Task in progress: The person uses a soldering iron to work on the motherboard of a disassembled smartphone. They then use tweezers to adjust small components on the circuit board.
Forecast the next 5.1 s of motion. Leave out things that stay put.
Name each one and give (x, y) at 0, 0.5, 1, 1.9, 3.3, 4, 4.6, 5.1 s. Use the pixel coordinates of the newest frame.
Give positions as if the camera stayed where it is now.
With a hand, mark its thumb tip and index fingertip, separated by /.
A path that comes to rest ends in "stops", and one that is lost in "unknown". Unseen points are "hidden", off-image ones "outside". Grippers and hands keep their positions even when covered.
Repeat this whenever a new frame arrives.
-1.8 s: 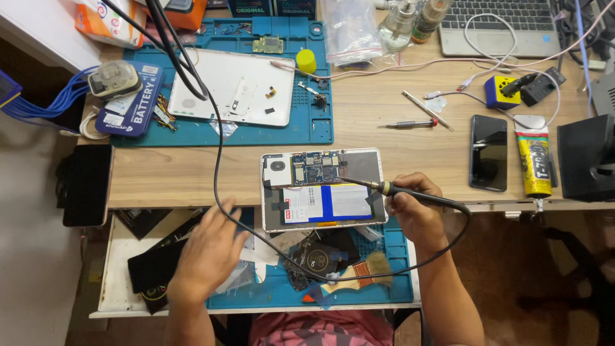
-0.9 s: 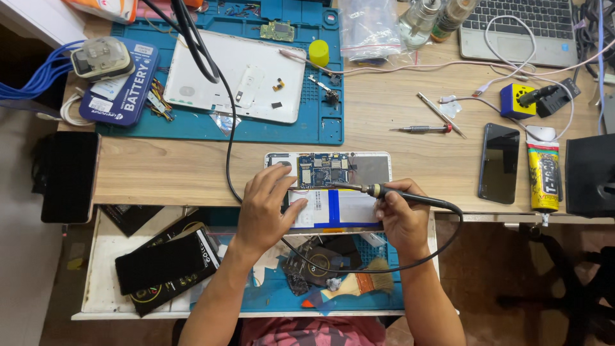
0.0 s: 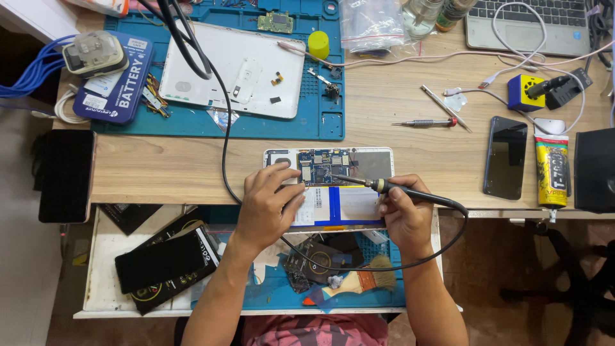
black corded soldering iron: (390, 187) (391, 188) (391, 186) (391, 187) (375, 201) (368, 198) (365, 203) (364, 205)
left hand: (305, 199)/(304, 196) (307, 208)/(302, 208) (298, 193)/(309, 174) (297, 191)/(307, 173) (300, 195)/(302, 195) (300, 187)/(300, 190) (302, 193)/(301, 196) (301, 197)/(301, 198)
right hand: (396, 195)/(392, 186) (396, 195)/(394, 187) (396, 195)/(394, 187) (396, 195)/(393, 185) (374, 209)/(378, 199) (370, 205)/(372, 196) (365, 209)/(366, 201) (360, 216)/(367, 203)

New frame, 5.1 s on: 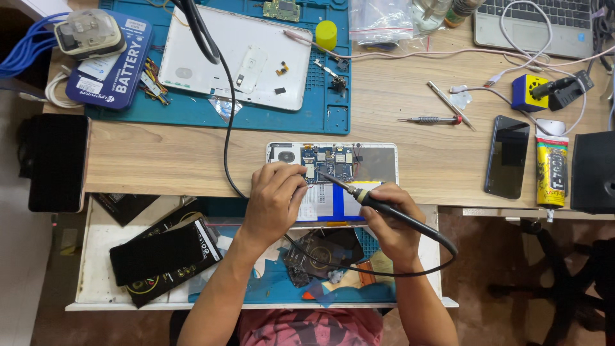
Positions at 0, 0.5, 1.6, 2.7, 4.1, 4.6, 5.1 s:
black corded soldering iron: (371, 201) (369, 194) (364, 200) (396, 185) (360, 196) (366, 184) (366, 195)
right hand: (366, 212)/(374, 199) (369, 199)/(369, 194) (366, 203)/(367, 200) (415, 182)/(393, 197) (359, 196)/(358, 195) (370, 192)/(367, 182) (365, 209)/(368, 192)

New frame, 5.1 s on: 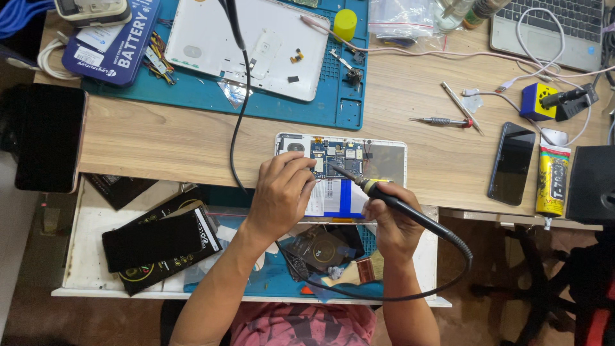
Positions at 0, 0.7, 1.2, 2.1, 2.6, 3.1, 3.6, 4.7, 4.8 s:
black corded soldering iron: (380, 193) (367, 205) (362, 206) (360, 208) (358, 208) (381, 211) (414, 213) (448, 218) (446, 217)
left hand: (315, 186)/(313, 187) (315, 184)/(314, 186) (315, 184)/(314, 186) (315, 184)/(314, 186) (316, 184)/(314, 186) (313, 190)/(310, 191) (297, 183)/(309, 173) (333, 158)/(350, 136) (330, 153)/(344, 133)
right hand: (378, 207)/(381, 190) (364, 213)/(367, 202) (359, 215)/(362, 204) (356, 216)/(360, 206) (354, 216)/(356, 206) (382, 221)/(384, 209) (418, 225)/(420, 215) (452, 230)/(453, 218) (449, 228)/(451, 219)

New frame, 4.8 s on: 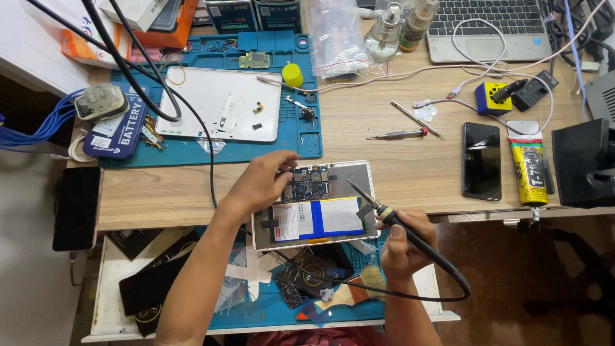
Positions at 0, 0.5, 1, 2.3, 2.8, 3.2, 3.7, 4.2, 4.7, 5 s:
black corded soldering iron: (395, 221) (392, 220) (390, 221) (389, 220) (389, 221) (373, 224) (360, 224) stops
left hand: (290, 182)/(299, 163) (288, 171)/(293, 157) (284, 188)/(292, 185) (318, 203)/(314, 205) (318, 193)/(317, 193) stops
right hand: (399, 231)/(401, 222) (397, 230)/(399, 221) (394, 230)/(398, 221) (393, 231)/(396, 221) (393, 232)/(396, 221) (374, 232)/(375, 224) (360, 231)/(363, 222) (354, 230)/(359, 222) stops

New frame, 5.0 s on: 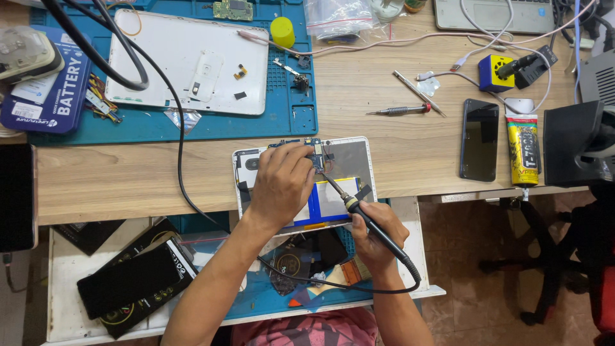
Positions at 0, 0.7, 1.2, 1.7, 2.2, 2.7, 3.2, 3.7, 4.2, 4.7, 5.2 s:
black corded soldering iron: (359, 212) (359, 214) (357, 213) (357, 214) (356, 214) (378, 221) (371, 207) stops
right hand: (357, 218)/(363, 210) (355, 218)/(360, 210) (353, 219)/(358, 211) (353, 222)/(356, 213) (352, 221)/(355, 213) (373, 230)/(376, 220) (365, 213)/(371, 205) (368, 207)/(370, 202) (365, 210)/(370, 203) stops

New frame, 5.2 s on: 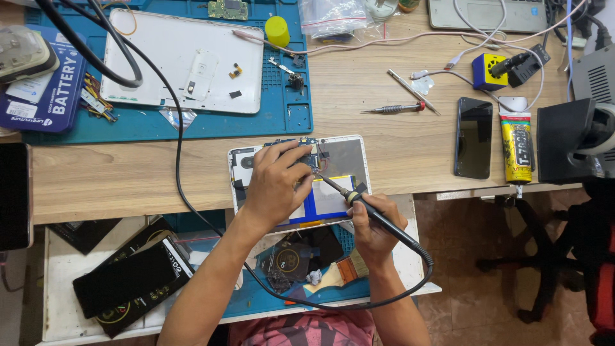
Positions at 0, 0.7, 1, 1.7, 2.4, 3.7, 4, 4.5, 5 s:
black corded soldering iron: (362, 204) (371, 205) (367, 203) (385, 193) (387, 200) (376, 204) (374, 206) (379, 204) (380, 206)
left hand: (312, 179)/(311, 180) (311, 190)/(311, 189) (309, 197)/(313, 190) (317, 177)/(319, 176) (312, 172)/(313, 171) (315, 176)/(315, 172) (316, 169)/(314, 169) (314, 168)/(318, 166) (310, 171)/(316, 165)
right hand: (358, 207)/(363, 202) (365, 210)/(372, 204) (354, 209)/(364, 202) (380, 198)/(386, 192) (381, 206)/(388, 199) (369, 211)/(378, 203) stops

